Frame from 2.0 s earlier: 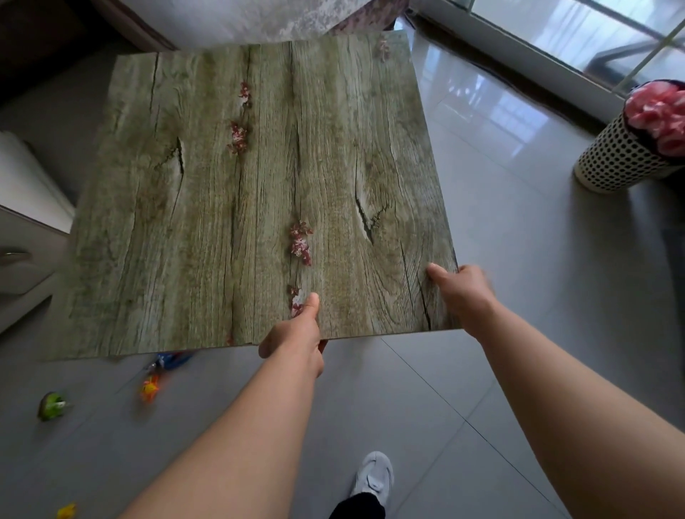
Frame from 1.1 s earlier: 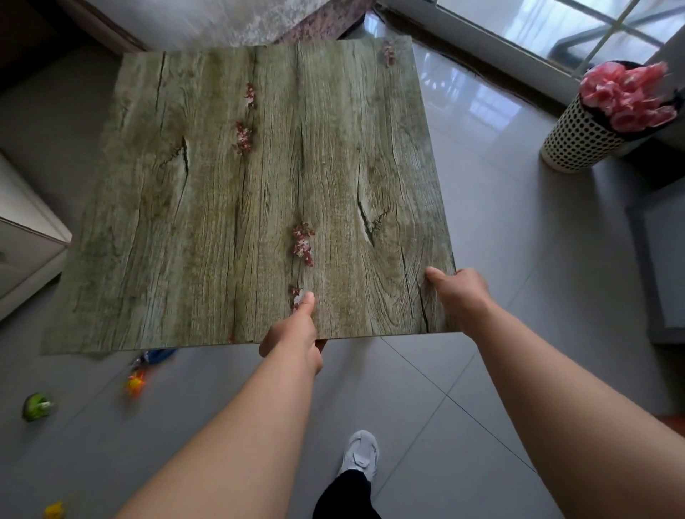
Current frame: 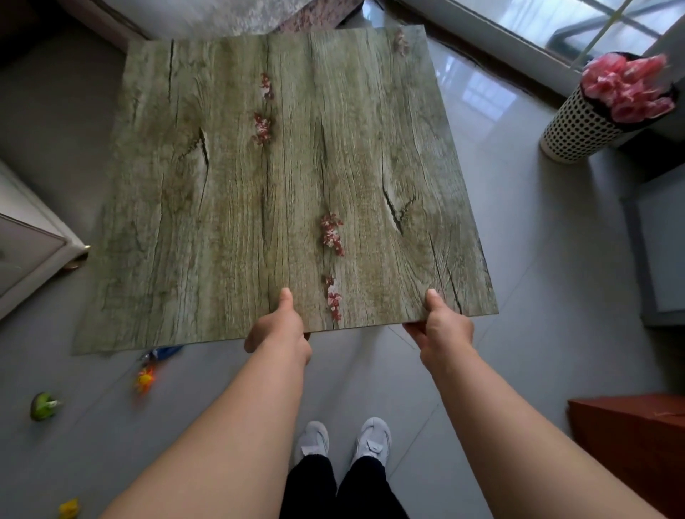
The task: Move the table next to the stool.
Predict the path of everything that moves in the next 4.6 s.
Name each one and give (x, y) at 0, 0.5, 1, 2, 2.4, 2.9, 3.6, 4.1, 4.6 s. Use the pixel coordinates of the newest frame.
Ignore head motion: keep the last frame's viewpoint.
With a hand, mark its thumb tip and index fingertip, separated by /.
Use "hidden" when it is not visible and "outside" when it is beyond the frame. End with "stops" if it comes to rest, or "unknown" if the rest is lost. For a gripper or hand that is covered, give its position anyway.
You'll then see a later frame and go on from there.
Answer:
square wood-grain table: (287, 180) (306, 181) (358, 215) (400, 228) (411, 235) (485, 235) (524, 257) (584, 291) (590, 293)
left hand: (283, 279)/(280, 316) (340, 265)/(344, 299) (446, 293)/(448, 320) (444, 368)/(450, 383) (429, 406)/(438, 410) (534, 422)/(562, 458) (560, 404)/(551, 409) outside/(680, 438) (625, 423)/(612, 424)
right hand: (422, 291)/(422, 302) (486, 240)/(489, 255) (549, 238)/(548, 249) (505, 350)/(501, 350) (487, 384)/(489, 386) (614, 358)/(596, 348) (674, 405)/(657, 395) outside outside

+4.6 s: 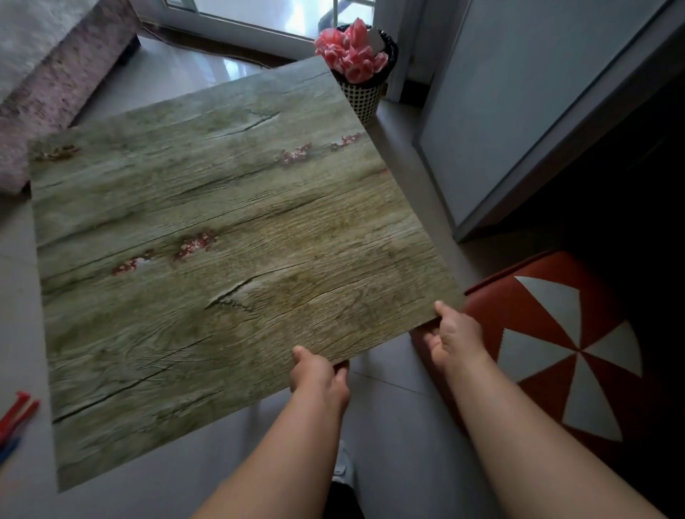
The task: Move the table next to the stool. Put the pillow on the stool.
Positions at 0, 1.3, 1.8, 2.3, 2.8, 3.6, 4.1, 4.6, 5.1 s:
square wood-grain table: (230, 244) (309, 210) stops
left hand: (301, 341)/(316, 344) (412, 302)/(430, 306) (9, 110)/outside unknown
right hand: (429, 303)/(430, 296) (465, 266)/(484, 264) (121, 98)/(115, 91) unknown

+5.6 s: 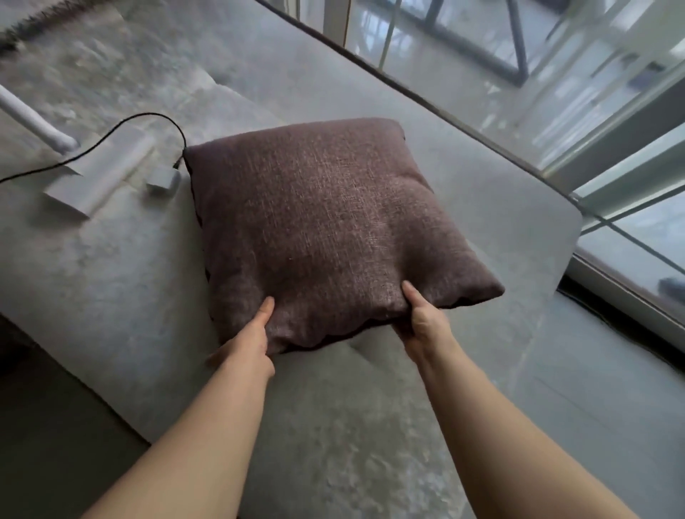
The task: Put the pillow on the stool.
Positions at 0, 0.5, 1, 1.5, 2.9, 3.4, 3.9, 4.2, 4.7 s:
brown square pillow: (326, 233) (573, 333) hidden hidden hidden hidden hidden hidden hidden
left hand: (246, 308)/(240, 326) (471, 291)/(469, 306) unknown
right hand: (397, 284)/(395, 285) outside/(658, 338) unknown

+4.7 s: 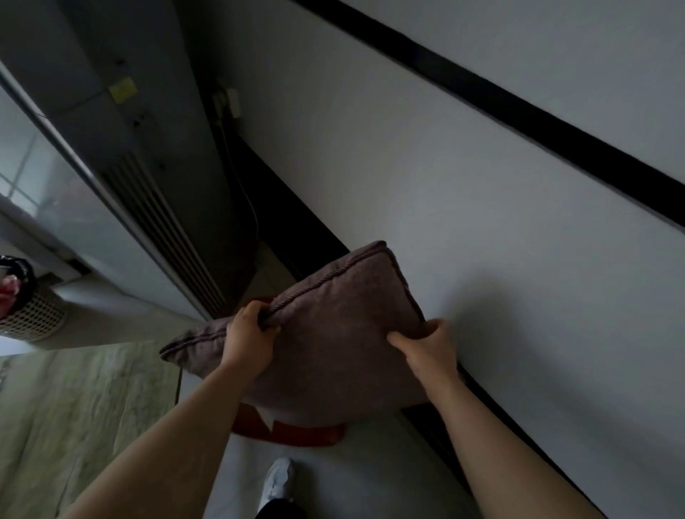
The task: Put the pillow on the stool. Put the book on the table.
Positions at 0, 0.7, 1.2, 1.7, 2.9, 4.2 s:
brown square pillow: (326, 342) (340, 289) (347, 282) (336, 287) hidden hidden
left hand: (276, 325)/(273, 309) (276, 259)/(274, 252) (317, 263)/(315, 244) (292, 275)/(296, 272) unknown
right hand: (383, 335)/(415, 330) (359, 266)/(370, 267) (372, 261)/(376, 260) (347, 256)/(361, 242) unknown

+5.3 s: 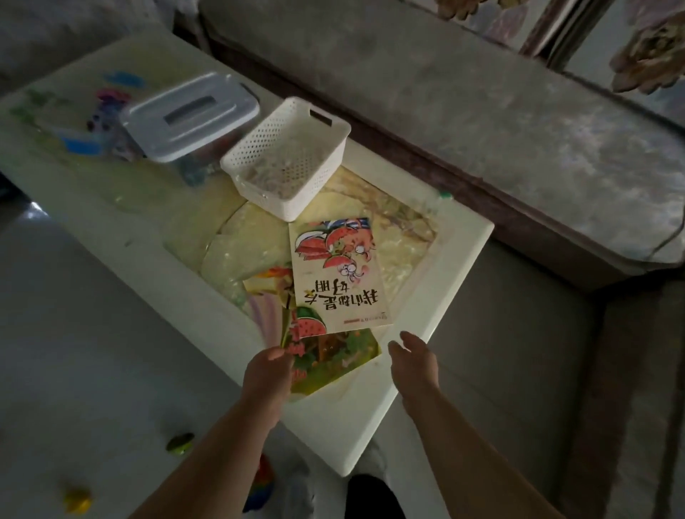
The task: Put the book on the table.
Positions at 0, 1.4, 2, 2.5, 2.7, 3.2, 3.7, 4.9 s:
stack of children's picture books: (324, 300) (338, 306) (312, 313) (291, 315) (292, 317) (314, 322) (514, 369) hidden
left hand: (289, 357)/(294, 351) (293, 364)/(263, 369) (315, 339)/(316, 356) (290, 350)/(277, 362) (295, 354)/(281, 352) (272, 343)/(272, 337) (400, 369)/(404, 343) unknown
right hand: (394, 340)/(401, 328) (347, 362)/(348, 372) (337, 362)/(349, 364) (356, 298)/(360, 299) (348, 310)/(346, 316) (370, 316)/(369, 312) (647, 498)/(646, 463) unknown

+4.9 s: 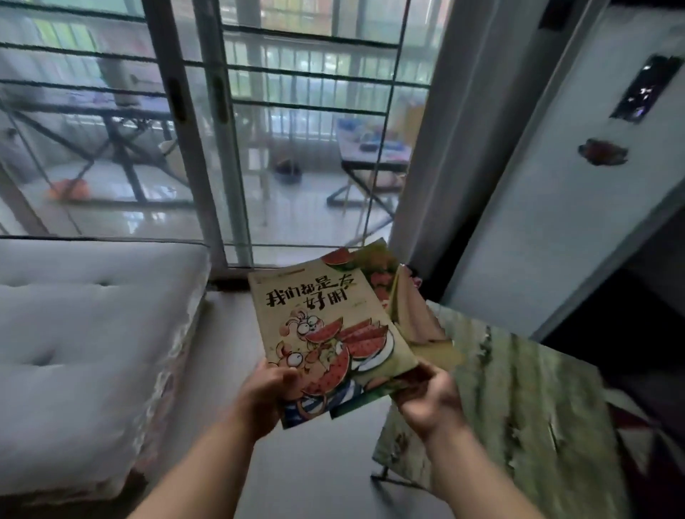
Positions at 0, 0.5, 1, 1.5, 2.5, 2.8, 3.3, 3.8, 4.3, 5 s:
square wood-grain table: (503, 417) (503, 417) (503, 417) (503, 417) (503, 417) (503, 417) (503, 417) (503, 417) (499, 427) (495, 434)
stack of children's picture books: (342, 332) (466, 345) (552, 393) (616, 450) (540, 423) stops
left hand: (304, 376)/(298, 354) (434, 365)/(432, 340) (523, 394)/(524, 380) (544, 392)/(527, 385) (494, 420)/(474, 424) (544, 462)/(538, 457) outside/(684, 518) outside (489, 497)/(484, 507) outside
right hand: (409, 361)/(386, 347) (531, 394)/(512, 369) (587, 442)/(601, 423) outside (605, 472)/(618, 455) (655, 515)/(653, 491) outside outside outside outside

